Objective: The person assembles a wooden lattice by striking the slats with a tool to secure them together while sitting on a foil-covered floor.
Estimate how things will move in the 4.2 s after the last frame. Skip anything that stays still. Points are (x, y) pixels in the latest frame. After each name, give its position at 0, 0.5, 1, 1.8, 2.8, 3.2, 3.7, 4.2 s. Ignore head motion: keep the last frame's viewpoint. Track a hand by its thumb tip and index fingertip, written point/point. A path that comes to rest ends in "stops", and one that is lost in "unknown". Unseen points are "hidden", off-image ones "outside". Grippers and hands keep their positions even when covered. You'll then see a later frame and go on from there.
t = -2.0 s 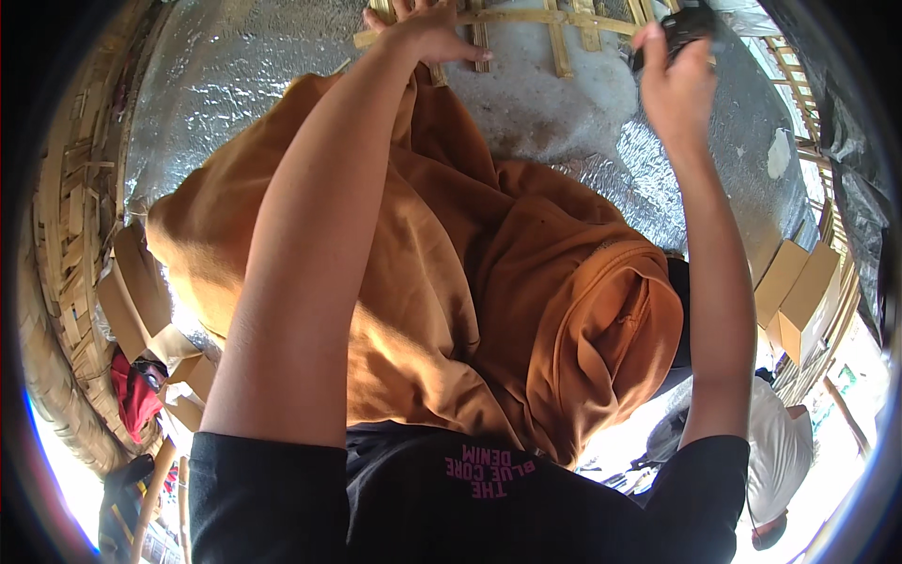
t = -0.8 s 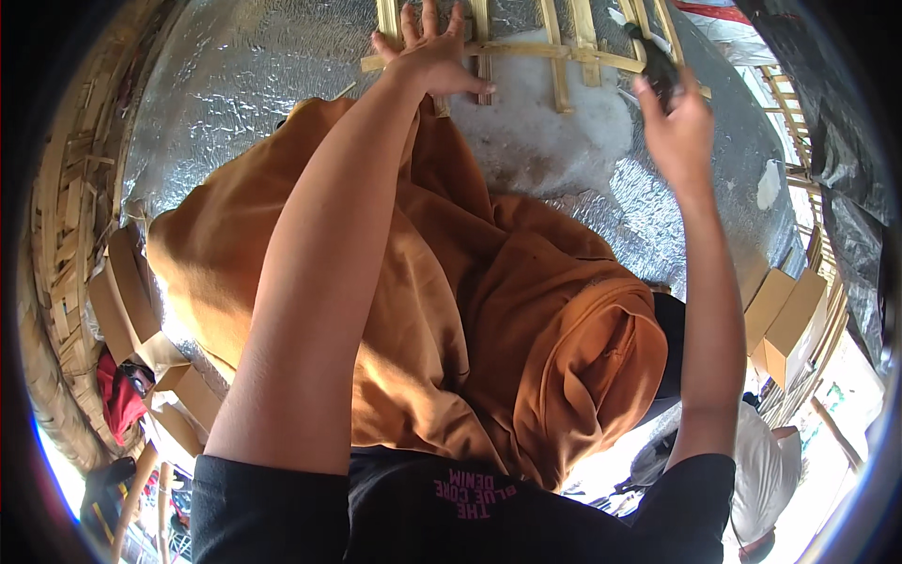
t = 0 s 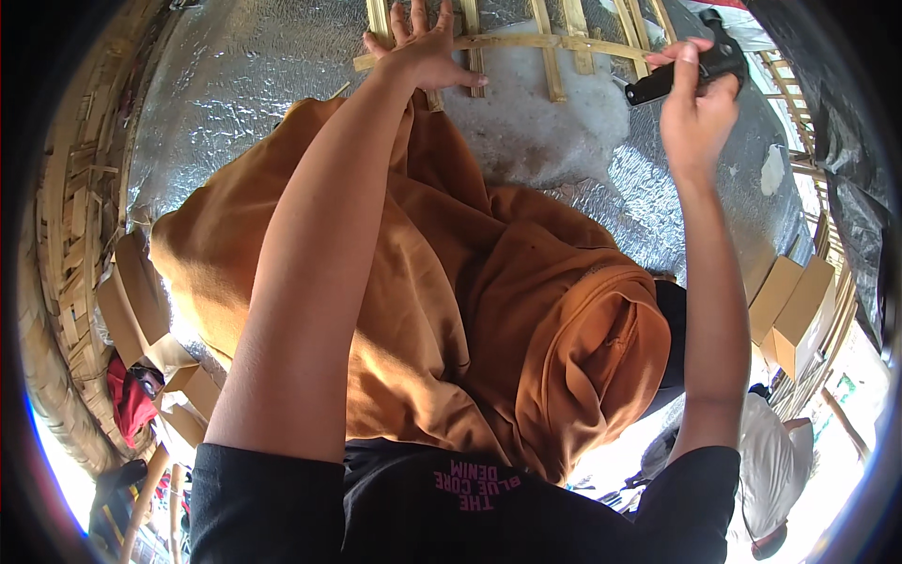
black multi-tool hammer: (702, 66) (592, 61) (594, 65) (642, 68) (667, 90) (618, 87) (651, 68) (623, 78)
left hand: (475, 90)/(452, 4) (463, 85)/outside (450, 83)/(443, 2) (480, 90)/outside (450, 78)/outside (464, 83)/outside (453, 83)/outside (477, 89)/outside
right hand: (682, 48)/(678, 46) (595, 91)/(611, 73) (592, 94)/(605, 82) (623, 101)/(626, 113) (608, 84)/(611, 110) (600, 105)/(610, 132) (612, 94)/(624, 118) (611, 103)/(634, 130)

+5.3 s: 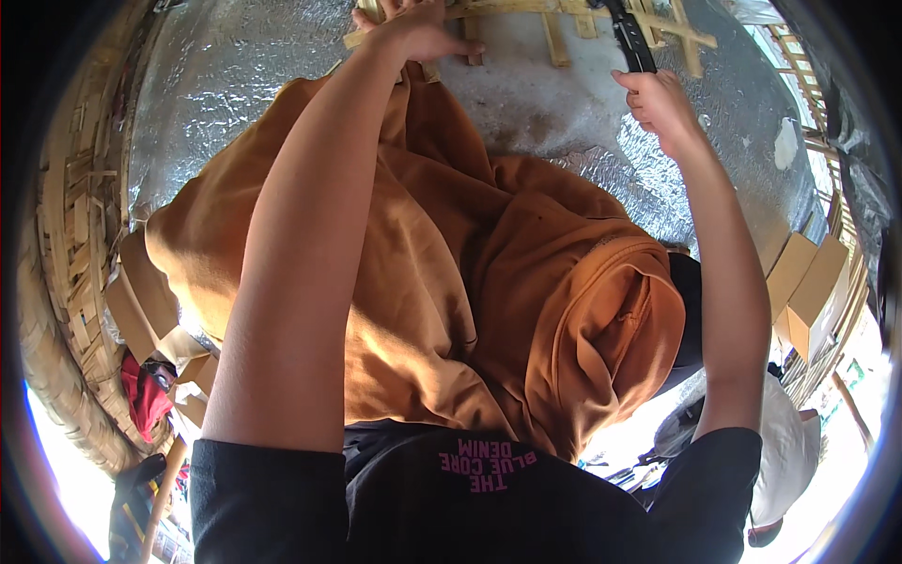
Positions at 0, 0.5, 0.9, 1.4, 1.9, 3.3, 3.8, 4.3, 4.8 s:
black multi-tool hammer: (630, 37) (645, 36) (681, 26) (684, 36) (607, 50) (707, 24) (624, 41) (648, 31) (727, 49)
right hand: (618, 73)/(634, 85) (613, 69)/(623, 79) (633, 51)/(647, 61) (623, 51)/(641, 75) (591, 78)/(612, 102) (650, 31)/(661, 62) (617, 72)/(631, 83) (635, 58)/(655, 79) (695, 68)/(709, 88)

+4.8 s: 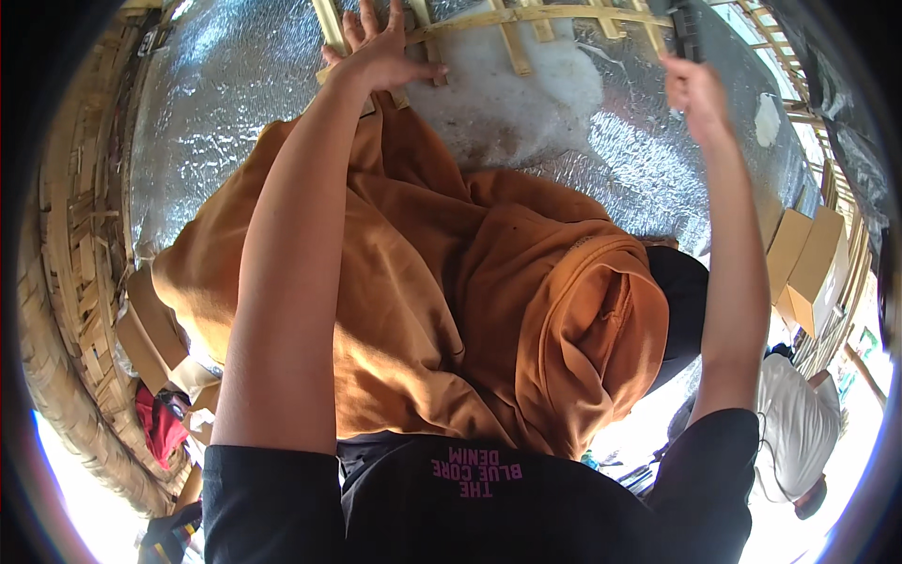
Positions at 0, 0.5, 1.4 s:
black multi-tool hammer: (686, 30) (715, 32) (775, 55)
right hand: (658, 55)/(674, 73) (672, 44)/(691, 71) (739, 45)/(738, 70)

